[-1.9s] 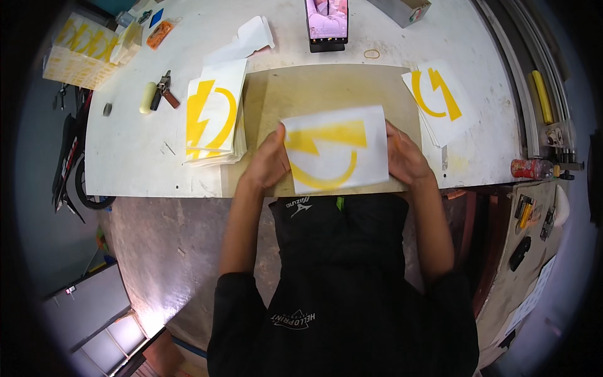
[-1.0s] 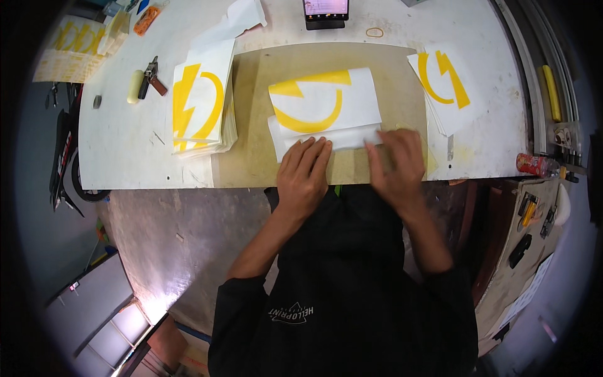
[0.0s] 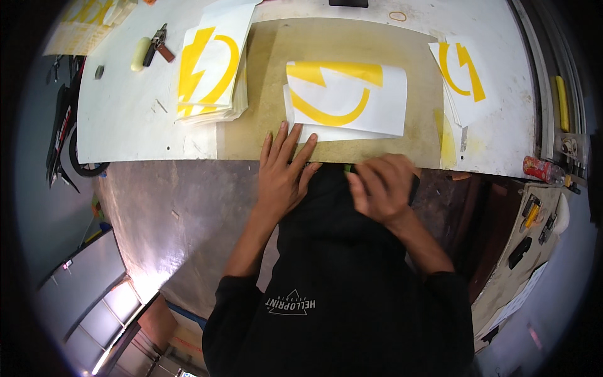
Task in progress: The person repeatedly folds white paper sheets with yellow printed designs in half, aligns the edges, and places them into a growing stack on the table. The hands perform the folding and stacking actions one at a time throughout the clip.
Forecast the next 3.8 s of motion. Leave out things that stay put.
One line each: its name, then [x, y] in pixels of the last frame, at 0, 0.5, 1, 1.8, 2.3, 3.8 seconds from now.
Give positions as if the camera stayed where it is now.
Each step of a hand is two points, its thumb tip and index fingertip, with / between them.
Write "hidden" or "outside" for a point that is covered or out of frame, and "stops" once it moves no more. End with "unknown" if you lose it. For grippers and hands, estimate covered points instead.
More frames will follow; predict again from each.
left hand: [316, 165]/[316, 136] [318, 157]/[318, 137] [313, 142]/[301, 64] [314, 142]/[322, 124] [321, 153]/[322, 138] [337, 129]/[314, 82]
right hand: [351, 175]/[361, 163] [314, 101]/[307, 72] [312, 101]/[308, 60] [379, 133]/[373, 121] [374, 148]/[372, 135] [330, 93]/[328, 74]

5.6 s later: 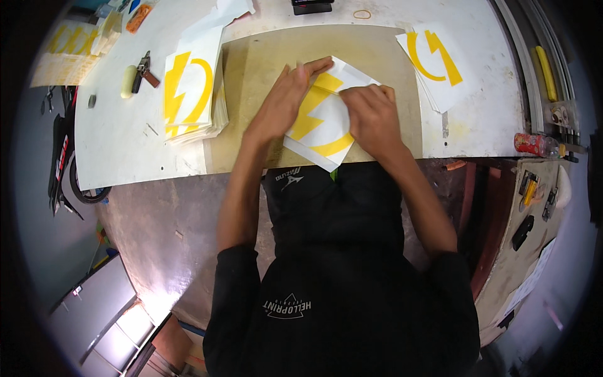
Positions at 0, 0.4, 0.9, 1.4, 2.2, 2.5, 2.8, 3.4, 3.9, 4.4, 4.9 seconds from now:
white paper sheet with yellow logo: [328, 115] [336, 115] [334, 109] [321, 101] [321, 101] [323, 104] [240, 47] [182, 80] stops
white paper sheet with yellow logo: [435, 64] [435, 64] [435, 64] [435, 64] [435, 64] [435, 64] [435, 64] [444, 58] [444, 65] [327, 99] [324, 128]
translucent yellow plastic creasing tool: hidden [327, 187] [341, 146] [396, 132] [381, 141] [405, 122] [405, 122] [405, 122] [405, 122] [405, 122] hidden
left hand: [316, 70]/[330, 64] [330, 123]/[333, 89] [338, 138]/[332, 103] [334, 140]/[316, 97] [329, 131]/[316, 92] [341, 152]/[342, 130] [213, 94]/[212, 86] [220, 130]/[217, 111] [410, 98]/[411, 79] [302, 121]/[308, 108] [272, 121]/[283, 126]
right hand: [350, 107]/[343, 98] [354, 196]/[344, 186] [357, 156]/[348, 142] [408, 148]/[412, 136] [389, 157]/[393, 145] [415, 128]/[428, 114] [427, 92]/[437, 77] [449, 95]/[451, 88] [463, 96]/[464, 90] [385, 137]/[401, 99] [368, 119]/[371, 119]

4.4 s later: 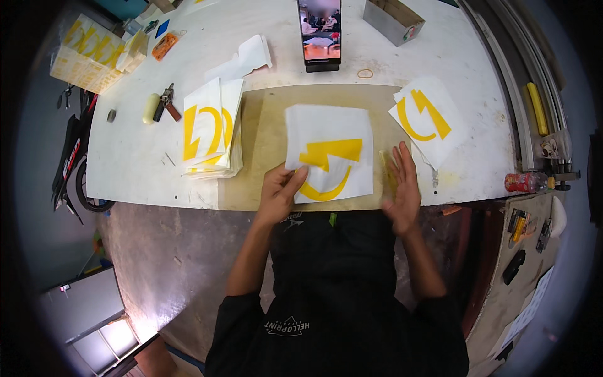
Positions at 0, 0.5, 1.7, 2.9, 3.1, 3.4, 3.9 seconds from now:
white paper sheet with yellow logo: [329, 154] [326, 178] [332, 181] [328, 164] [329, 156] [330, 156] [327, 143]
left hand: [307, 171]/[312, 160] [280, 168]/[290, 173] [282, 172]/[283, 175] [274, 142]/[297, 136] [281, 145]/[294, 129] [292, 150]/[304, 155] [304, 172]/[284, 147]
right hand: [378, 187]/[392, 153] [364, 170]/[368, 170] [377, 166]/[380, 166] [364, 147]/[347, 146] [358, 161]/[350, 150] [362, 154]/[352, 151] [357, 160]/[360, 153]

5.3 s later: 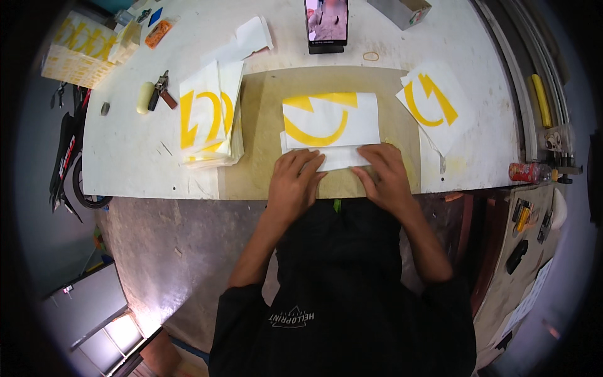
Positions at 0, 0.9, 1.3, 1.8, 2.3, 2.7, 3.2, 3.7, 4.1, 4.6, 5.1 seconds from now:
white paper sheet with yellow logo: [331, 129] [332, 158] [329, 134] stops
left hand: [320, 175]/[321, 156] [301, 188]/[304, 172] [303, 165]/[292, 146] [318, 175]/[314, 157] [322, 174]/[323, 160] [320, 177]/[324, 163] [326, 197]/[324, 172] [294, 200]/[286, 176] [295, 200]/[289, 180] [299, 199]/[295, 174] [302, 203]/[298, 177]
right hand: [361, 167]/[367, 150] [369, 180]/[363, 163] [368, 156]/[372, 144] [366, 156]/[374, 145] [357, 171]/[359, 158] [354, 174]/[349, 162] [342, 196]/[345, 175] [339, 197]/[344, 176] [325, 200]/[329, 179] [318, 200]/[320, 172] [318, 203]/[316, 172]

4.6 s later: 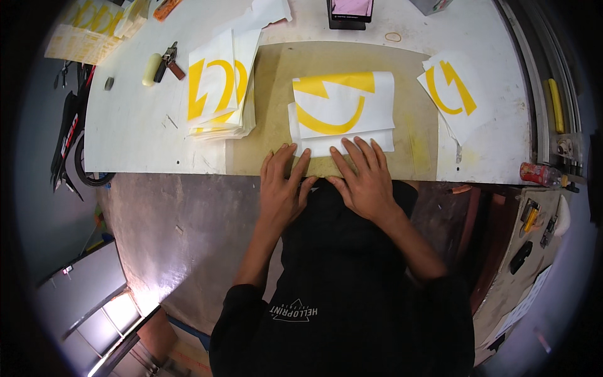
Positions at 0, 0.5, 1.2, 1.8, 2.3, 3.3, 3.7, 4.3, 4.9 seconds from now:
white paper sheet with yellow logo: [342, 111] [342, 112] [342, 113] [342, 116] [345, 117] [355, 116] stops
left hand: [310, 179]/[308, 151] [312, 183]/[310, 155] [314, 182]/[312, 155] [314, 181]/[311, 155] [309, 175]/[311, 155] [335, 175]/[333, 154] [341, 176]/[337, 156] [330, 156]/[329, 145] [319, 160]/[315, 75]
right hand: [330, 180]/[333, 151] [329, 183]/[330, 151] [335, 187]/[332, 155] [388, 173]/[400, 152] [326, 158]/[334, 154] [363, 161]/[371, 152] [318, 137]/[318, 102] [326, 116]/[319, 85] [320, 117]/[320, 70]

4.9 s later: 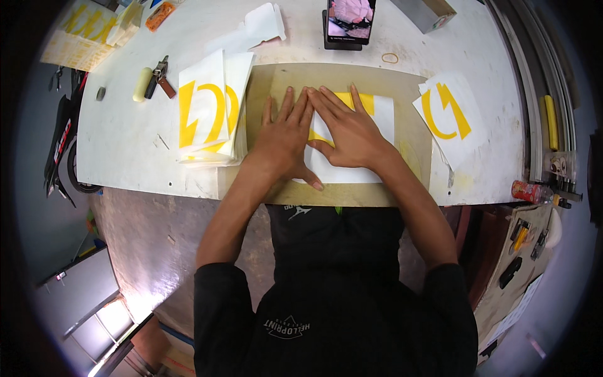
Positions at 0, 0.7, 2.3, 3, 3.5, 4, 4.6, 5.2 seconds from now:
white paper sheet with yellow logo: [347, 137] [343, 136] [342, 148] stops
translucent yellow plastic creasing tool: [407, 160] [407, 160] [407, 160] [407, 160] [407, 160] [407, 160] [347, 129] [401, 172]
left hand: [312, 184]/[309, 98] [309, 185]/[308, 94] [316, 194]/[318, 170] [348, 199]/[339, 169] [334, 173]/[334, 144] [331, 167]/[318, 128] [336, 167]/[316, 124] [336, 170]/[312, 125]
right hand: [313, 140]/[314, 92] [375, 197]/[388, 166] [363, 192]/[366, 170] [377, 187]/[381, 167] [348, 122]/[345, 112] [367, 152]/[377, 126] [357, 145]/[359, 131] [401, 182]/[410, 171]

